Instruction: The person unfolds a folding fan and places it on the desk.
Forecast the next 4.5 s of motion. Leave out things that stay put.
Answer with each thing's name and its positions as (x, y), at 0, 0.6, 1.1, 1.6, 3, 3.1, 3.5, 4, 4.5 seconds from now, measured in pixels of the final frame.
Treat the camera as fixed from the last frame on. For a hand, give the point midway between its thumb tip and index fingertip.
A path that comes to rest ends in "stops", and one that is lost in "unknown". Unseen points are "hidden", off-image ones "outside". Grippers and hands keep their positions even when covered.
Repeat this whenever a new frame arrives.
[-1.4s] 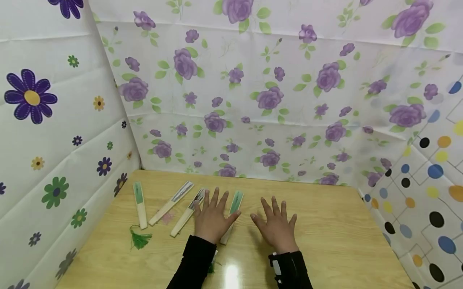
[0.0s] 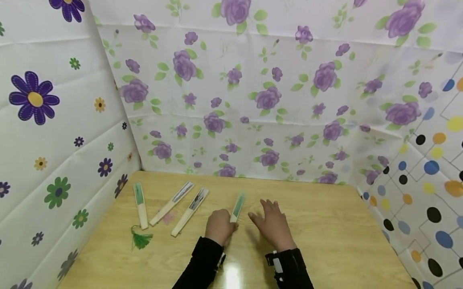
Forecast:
green folding fan with green tassel: (234, 218) (251, 207) (250, 203) (246, 209) (240, 209) (240, 209) (241, 207) (240, 206) (240, 203)
left hand: (233, 223) (244, 221) (245, 221) (242, 200) (237, 200) (237, 200) (235, 197) (234, 197) (231, 194)
right hand: (252, 205) (253, 197) (249, 196) (243, 203) (236, 207) (236, 208) (239, 208) stops

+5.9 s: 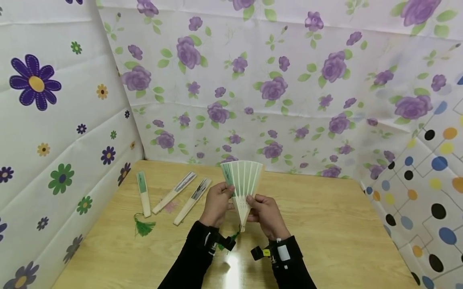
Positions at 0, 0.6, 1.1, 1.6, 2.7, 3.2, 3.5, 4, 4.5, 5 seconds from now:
green folding fan with green tassel: (242, 193) (243, 192) (241, 190) (243, 190) (244, 189) (245, 187) (246, 186) (247, 185) stops
left hand: (233, 185) (232, 184) (230, 182) (229, 183) (224, 188) (228, 185) (226, 185) stops
right hand: (242, 196) (243, 196) (243, 198) (243, 196) (246, 196) (249, 194) (251, 192) (252, 191) stops

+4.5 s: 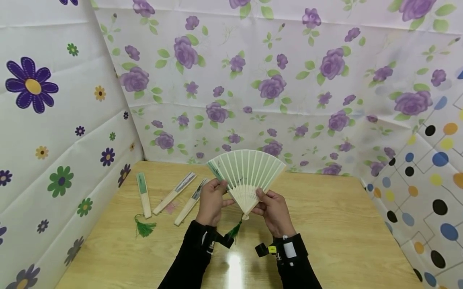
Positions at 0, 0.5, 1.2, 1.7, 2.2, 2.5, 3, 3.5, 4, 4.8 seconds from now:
green folding fan with green tassel: (246, 181) (246, 181) (246, 179) (246, 177) (247, 177) (247, 176) (246, 174) stops
right hand: (252, 188) (252, 188) (254, 187) (256, 185) (257, 185) (257, 185) (258, 184) stops

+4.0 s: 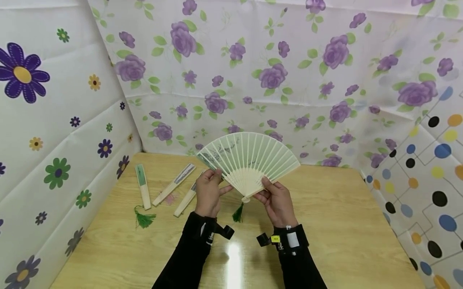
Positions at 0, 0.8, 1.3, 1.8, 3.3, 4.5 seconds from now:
green folding fan with green tassel: (247, 165) (247, 163) (247, 161) (248, 158) (248, 155) (288, 166)
left hand: (216, 175) (215, 173) (215, 172) (215, 171) (214, 170) (255, 175)
right hand: (259, 176) (260, 174) (261, 174) (263, 173) (266, 173) (304, 188)

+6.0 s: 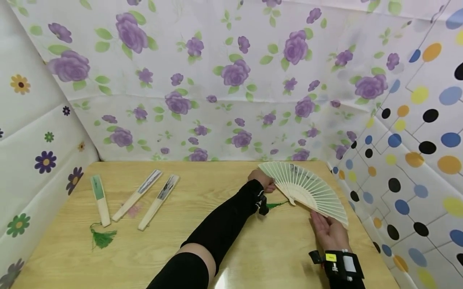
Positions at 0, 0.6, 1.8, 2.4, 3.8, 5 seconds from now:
white folding fan with blossom and bamboo print: (159, 201) (159, 201) (214, 191) (225, 193) (222, 188) (226, 185)
right hand: (323, 211) (302, 212) (214, 181) (222, 182) (219, 184) (225, 181)

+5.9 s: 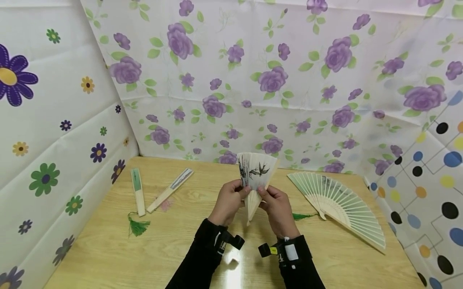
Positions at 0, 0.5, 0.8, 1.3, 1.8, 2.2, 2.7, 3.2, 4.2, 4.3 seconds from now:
white folding fan with blossom and bamboo print: (254, 186) (255, 183) (255, 183) (255, 183) (254, 181) (253, 179) (254, 180) (253, 178) stops
left hand: (248, 187) (246, 185) (245, 182) (245, 182) (243, 182) (241, 180) (240, 180) (239, 179) (235, 176) (235, 177)

